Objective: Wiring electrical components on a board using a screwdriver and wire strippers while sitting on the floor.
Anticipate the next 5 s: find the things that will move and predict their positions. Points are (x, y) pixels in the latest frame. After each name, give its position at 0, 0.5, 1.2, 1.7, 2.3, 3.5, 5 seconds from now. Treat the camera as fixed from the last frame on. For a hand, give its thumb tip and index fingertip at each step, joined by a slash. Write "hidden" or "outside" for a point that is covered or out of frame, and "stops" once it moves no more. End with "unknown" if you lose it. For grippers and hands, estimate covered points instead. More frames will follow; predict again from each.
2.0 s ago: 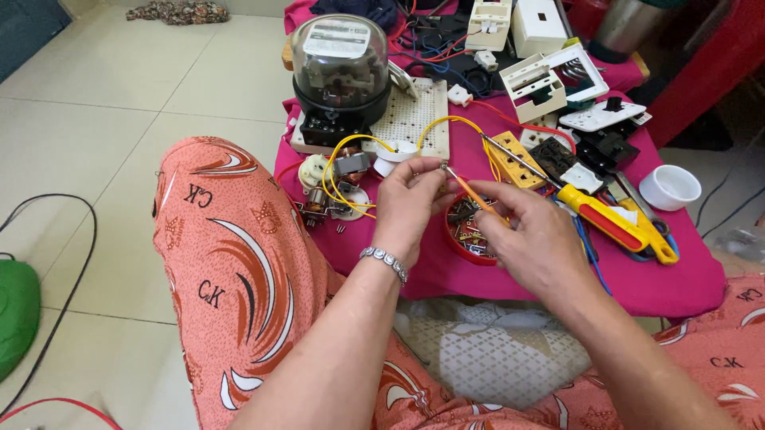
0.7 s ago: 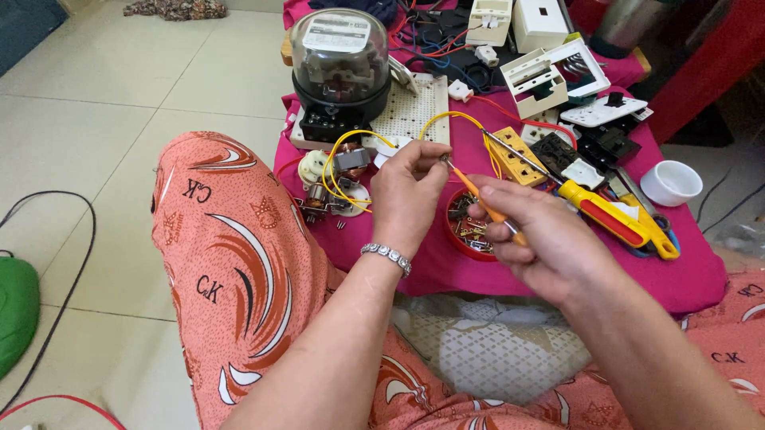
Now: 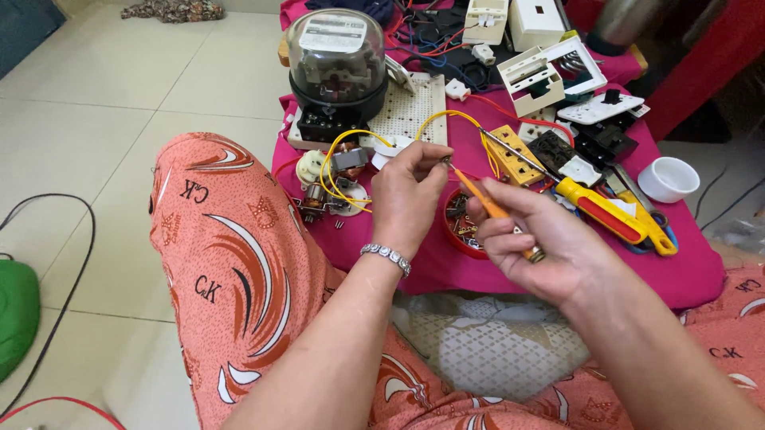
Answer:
orange tester screwdriver: (493, 209) (495, 208) (497, 210) (506, 193) (558, 178) (581, 192) (510, 170)
left hand: (440, 172)/(451, 155) (441, 171)/(453, 153) (444, 174)/(455, 158) (477, 174)/(473, 166) (458, 178)/(452, 168) (441, 185)/(447, 174) (430, 168)/(429, 175)
right hand: (493, 185)/(478, 187) (491, 186)/(474, 187) (498, 188)/(487, 187) (479, 197)/(478, 194) (525, 189)/(538, 187) (561, 201)/(577, 201) (487, 180)/(490, 170)

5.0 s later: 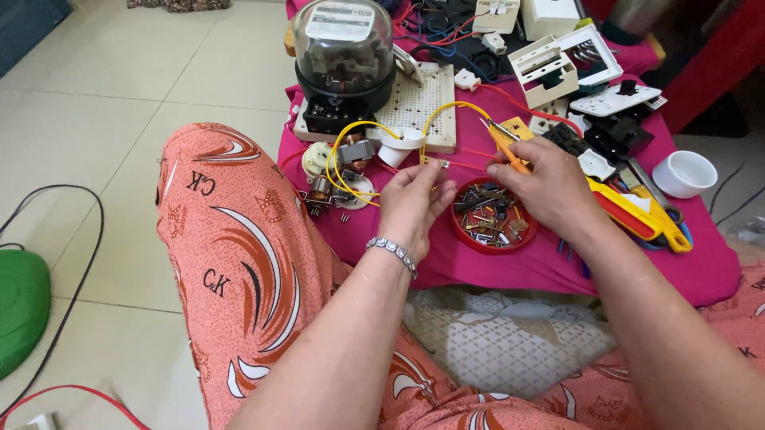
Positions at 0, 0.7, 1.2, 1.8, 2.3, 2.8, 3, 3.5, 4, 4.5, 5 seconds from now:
orange tester screwdriver: (516, 162) (526, 160) (478, 191) (478, 189) (489, 199) (469, 185) (470, 180) (475, 186) (479, 191) (490, 220) (500, 229)
left hand: (435, 161)/(434, 168) (435, 162)/(438, 163) (436, 157)/(442, 151) (442, 155)/(447, 150) (443, 156)/(451, 148) (444, 162)/(451, 153) (444, 161)/(450, 152) (445, 160)/(450, 149) (451, 163)/(457, 152) (450, 165)/(460, 152) (461, 170)/(470, 159)
right hand: (493, 173)/(496, 163) (508, 161)/(514, 134) (488, 205)/(482, 190) (487, 193)/(479, 182) (490, 176)/(491, 188) (471, 205)/(465, 183) (484, 188)/(473, 186) (487, 202)/(470, 187) (482, 196)/(470, 210) (473, 198)/(472, 207) (477, 200)/(476, 205)

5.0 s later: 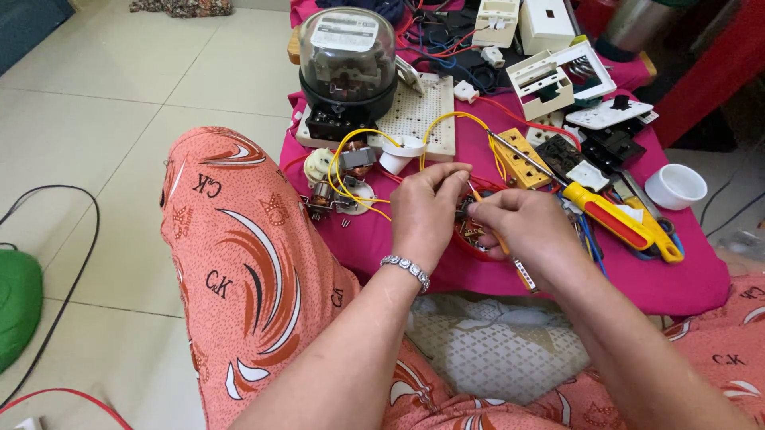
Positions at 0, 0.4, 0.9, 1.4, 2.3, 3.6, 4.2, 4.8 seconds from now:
orange tester screwdriver: (500, 238) (476, 193) (501, 183) (488, 188) (505, 180) (516, 186) (521, 183) (517, 180)
small metal screw terminal: hidden hidden (460, 181) (446, 186) (459, 183) (480, 191) stops
left hand: (462, 180)/(471, 169) (462, 180)/(470, 170) (449, 172)/(462, 170) (431, 173)/(448, 175) (448, 170)/(460, 177) (472, 188)/(478, 178) (479, 203)/(481, 186) (474, 184)/(478, 178)
right hand: (477, 209)/(476, 214) (479, 204)/(476, 210) (474, 194)/(476, 185) (468, 197)/(467, 198) (479, 193)/(479, 189) (491, 203)/(490, 198) (497, 191)/(494, 197) (494, 188)/(489, 192)

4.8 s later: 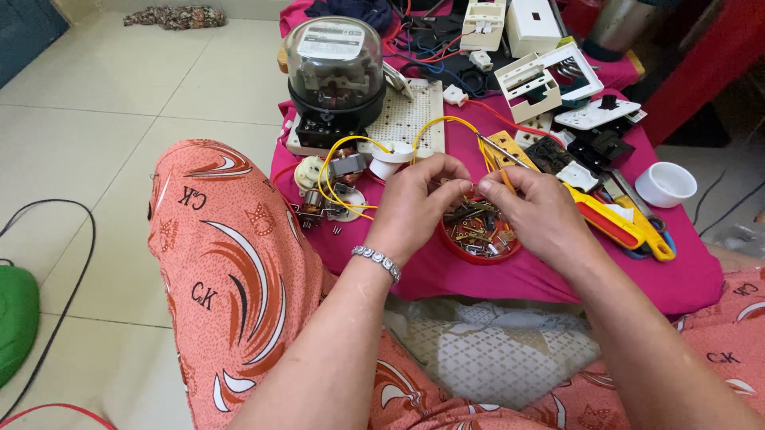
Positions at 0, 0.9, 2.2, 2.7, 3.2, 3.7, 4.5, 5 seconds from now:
orange tester screwdriver: (507, 180) (504, 186) (497, 188) (493, 187) (530, 163) (500, 182) (501, 185) (506, 184)
left hand: (464, 186)/(467, 180) (458, 187)/(453, 181) (460, 189)/(459, 180) (460, 192)/(458, 198) (392, 146)/(397, 155) (462, 186)/(457, 179) (460, 175)/(460, 175) (468, 184)/(468, 178)
right hand: (484, 189)/(480, 194) (476, 199)/(477, 198) (477, 196)/(474, 194) (474, 195)/(471, 192) (501, 169)/(503, 165) (476, 191)/(475, 184) (475, 190)/(468, 191) (483, 191)/(475, 199)

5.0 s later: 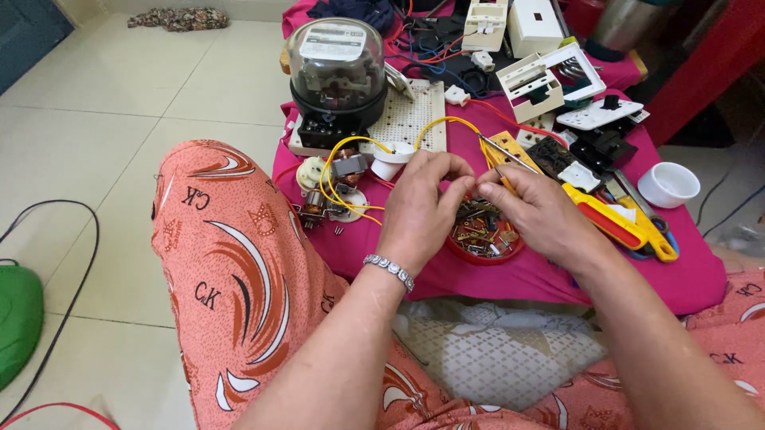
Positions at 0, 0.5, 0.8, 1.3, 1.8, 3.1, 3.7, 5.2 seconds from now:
orange tester screwdriver: (508, 184) (513, 185) (512, 185) (519, 181) (508, 193) (512, 190) (524, 187) (495, 157)
left hand: (469, 184)/(470, 178) (474, 185)/(474, 180) (472, 182)/(465, 180) (468, 196)/(466, 191) (472, 185)/(469, 181) (462, 186)/(459, 187) (469, 183)/(463, 178) (426, 206)/(437, 195)
right hand: (485, 191)/(476, 199) (486, 190)/(479, 199) (486, 190)/(476, 199) (490, 187)/(482, 190) (477, 206)/(475, 193) (485, 200)/(487, 192) (487, 193)/(490, 182) (477, 171)/(476, 157)

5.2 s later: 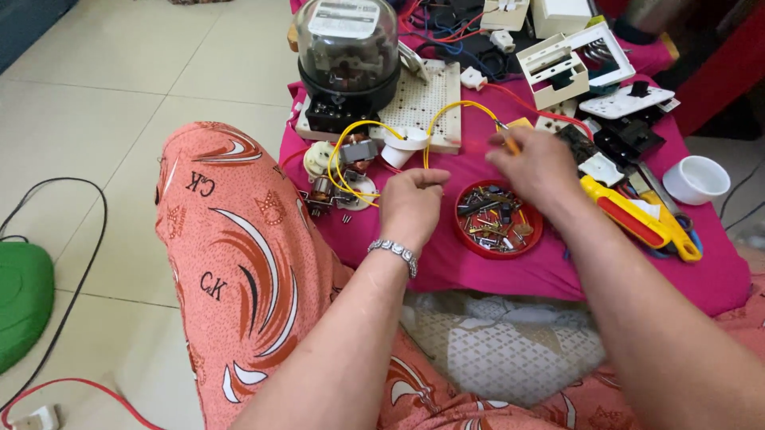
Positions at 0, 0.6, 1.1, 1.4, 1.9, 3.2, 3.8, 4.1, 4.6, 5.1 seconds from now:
orange tester screwdriver: (512, 145) (589, 200) (561, 224) (547, 235) (508, 222) (492, 213) (491, 216) (505, 235) (504, 236) (502, 229)
brass contact strip with terminal: hidden (444, 194) (447, 173) (458, 169) (448, 174) (459, 173) (470, 177) stops
left hand: (438, 194)/(450, 183) (439, 194)/(436, 190) (440, 180)/(440, 176) (449, 177)/(454, 173) (444, 185)/(444, 178) (452, 195)/(455, 179) (456, 194)/(468, 182) stops
right hand: (492, 159)/(492, 144) (557, 204)/(549, 199) (530, 232)/(526, 207) (533, 222)/(520, 186) (512, 241)/(499, 206) (498, 227)/(485, 201) (493, 230)/(497, 215) (508, 219)/(494, 226) (500, 212)/(491, 218) (491, 223)/(494, 218)

